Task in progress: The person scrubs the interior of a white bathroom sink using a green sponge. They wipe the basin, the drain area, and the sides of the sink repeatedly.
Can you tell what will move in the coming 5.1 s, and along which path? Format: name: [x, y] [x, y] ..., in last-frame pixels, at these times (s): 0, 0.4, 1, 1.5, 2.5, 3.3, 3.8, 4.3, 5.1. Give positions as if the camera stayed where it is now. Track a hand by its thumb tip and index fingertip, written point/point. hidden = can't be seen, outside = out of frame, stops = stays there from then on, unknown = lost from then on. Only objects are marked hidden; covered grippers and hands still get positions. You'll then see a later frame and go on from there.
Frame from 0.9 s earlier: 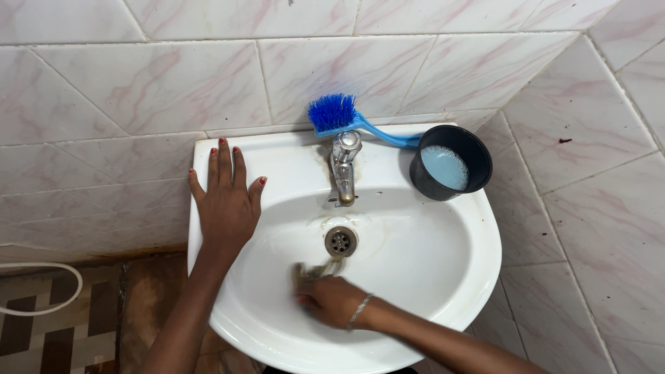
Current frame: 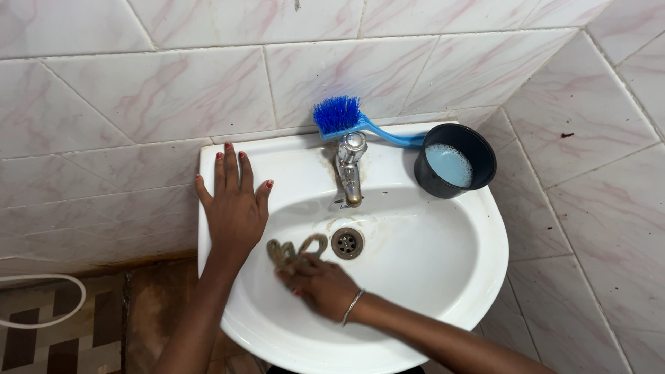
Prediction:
green scrubbing sponge: [295, 258] [395, 226] [376, 261] [300, 278] [307, 266] [364, 260] [275, 278] [395, 225] [322, 231]
right hand: [298, 293]/[281, 271] [398, 258]/[393, 228] [381, 288]/[385, 275] [297, 318]/[286, 291] [331, 272]/[322, 269] [361, 287]/[357, 281] [282, 311]/[269, 276] [391, 255]/[388, 227] [316, 249]/[313, 234]

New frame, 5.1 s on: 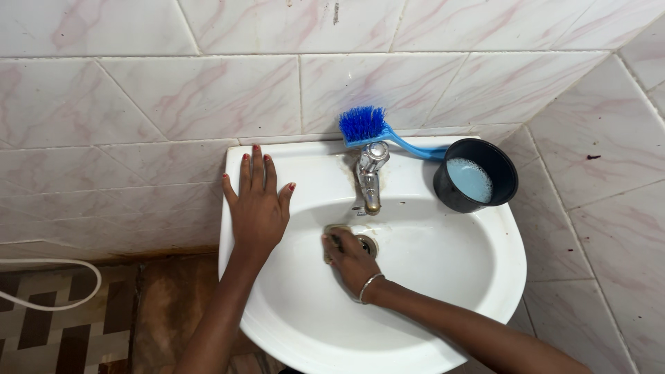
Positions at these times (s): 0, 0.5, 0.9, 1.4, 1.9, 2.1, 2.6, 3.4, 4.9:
green scrubbing sponge: [336, 236] [290, 237] [396, 212] [304, 223] [363, 214] [300, 221] [398, 208] [374, 210] [416, 235]
right hand: [329, 253]/[327, 238] [294, 264]/[283, 254] [404, 233]/[390, 221] [316, 238]/[299, 235] [373, 236]/[359, 227] [307, 238]/[293, 235] [400, 227]/[377, 219] [383, 225]/[354, 217] [428, 249]/[408, 227]

